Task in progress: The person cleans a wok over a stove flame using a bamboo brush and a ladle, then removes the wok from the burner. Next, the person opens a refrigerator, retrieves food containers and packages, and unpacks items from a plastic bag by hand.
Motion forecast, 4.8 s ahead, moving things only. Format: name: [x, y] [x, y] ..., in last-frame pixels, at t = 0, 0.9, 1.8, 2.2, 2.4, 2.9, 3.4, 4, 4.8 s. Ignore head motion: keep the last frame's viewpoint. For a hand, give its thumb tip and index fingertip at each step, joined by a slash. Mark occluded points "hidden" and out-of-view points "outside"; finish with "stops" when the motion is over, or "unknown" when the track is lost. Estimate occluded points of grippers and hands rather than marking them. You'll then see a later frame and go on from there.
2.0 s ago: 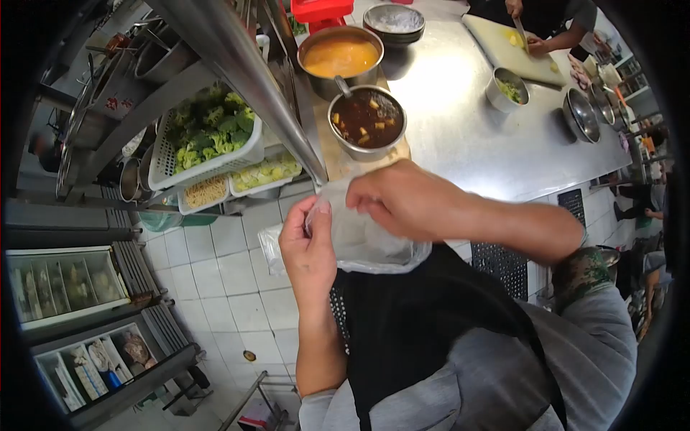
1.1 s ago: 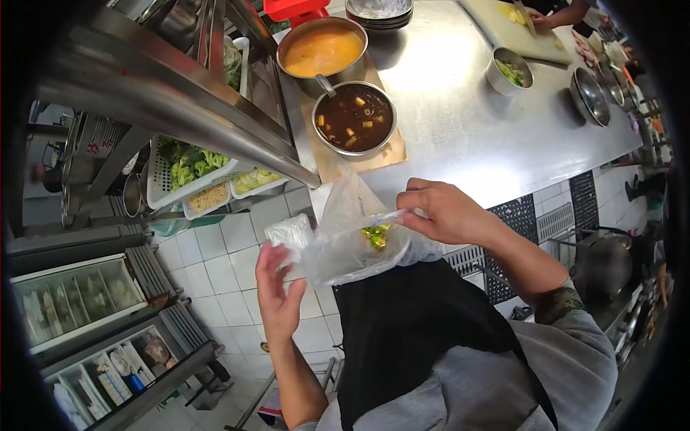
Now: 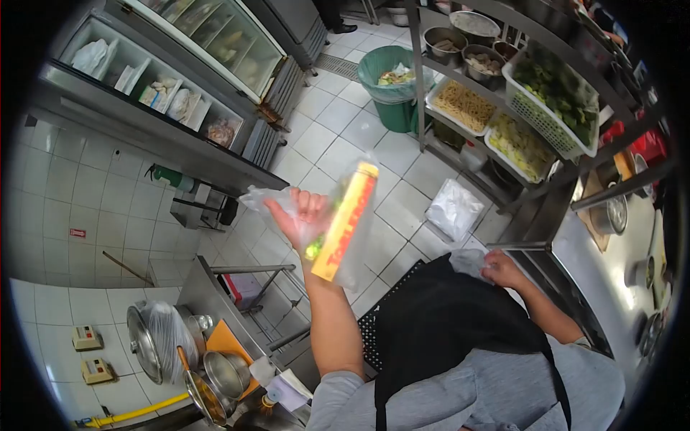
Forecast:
clear plastic bag with a yellow chocolate box and green sweets: [341, 224] [319, 148] [293, 53] [312, 49] [311, 45] [309, 47] [319, 62] [288, 46] [273, 30]
crumpled piece of clear plastic: [468, 262] [376, 63] hidden hidden hidden hidden hidden [378, 68] [378, 68]
left hand: [285, 195]/[297, 208] [312, 146]/[317, 153] [304, 38]/[301, 50] [323, 36]/[319, 48] [324, 36]/[321, 45] [341, 51]/[336, 62] [339, 32]/[348, 37] [322, 31]/[322, 37] [284, 17]/[283, 15]
right hand: [481, 272]/[485, 266] [365, 44]/[373, 52] outside outside outside outside [328, 45]/[351, 27] [321, 22]/[326, 18] [341, 8]/[352, 17]

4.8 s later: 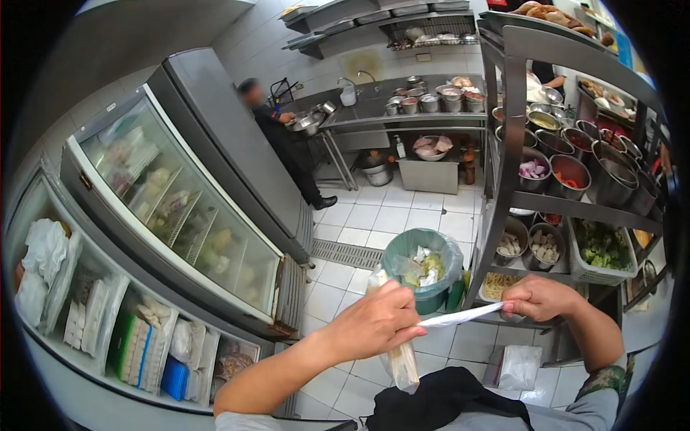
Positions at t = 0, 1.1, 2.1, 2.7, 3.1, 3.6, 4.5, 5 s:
clear plastic bag with a yellow chocolate box and green sweets: [400, 356] [498, 344] [473, 320] [470, 298] [446, 297] [439, 316] [433, 355] [456, 339]
left hand: [420, 336]/[411, 328] [491, 319]/[501, 315] [449, 334]/[454, 337] [451, 313]/[456, 313] [448, 320]/[449, 320] [445, 334]/[444, 334] [446, 354]/[441, 356] [444, 347]/[446, 350]
right hand: [506, 310]/[513, 314] [509, 281]/[508, 286] [459, 333]/[451, 342] [455, 319]/[461, 319] [453, 317]/[458, 316] [450, 332]/[458, 327] [446, 347]/[453, 337] [453, 361]/[448, 350]

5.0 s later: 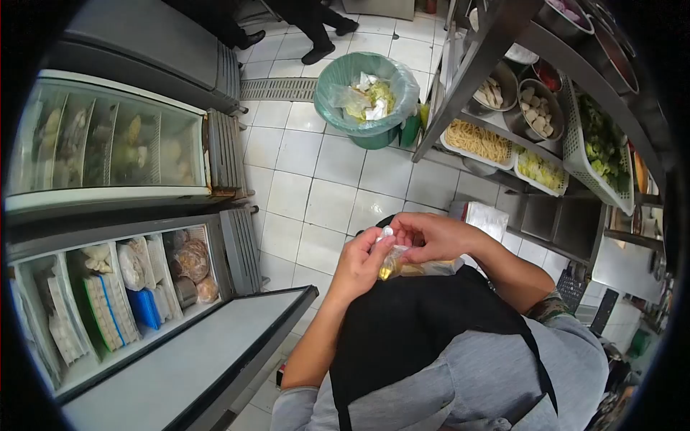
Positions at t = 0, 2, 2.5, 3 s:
clear plastic bag with a yellow chocolate box and green sweets: [403, 264] [54, 266] [50, 275] [46, 287]
left hand: [390, 240]/[395, 240] [227, 313]/[235, 308] unknown
right hand: [405, 261]/[396, 241] [49, 273]/[46, 272] unknown

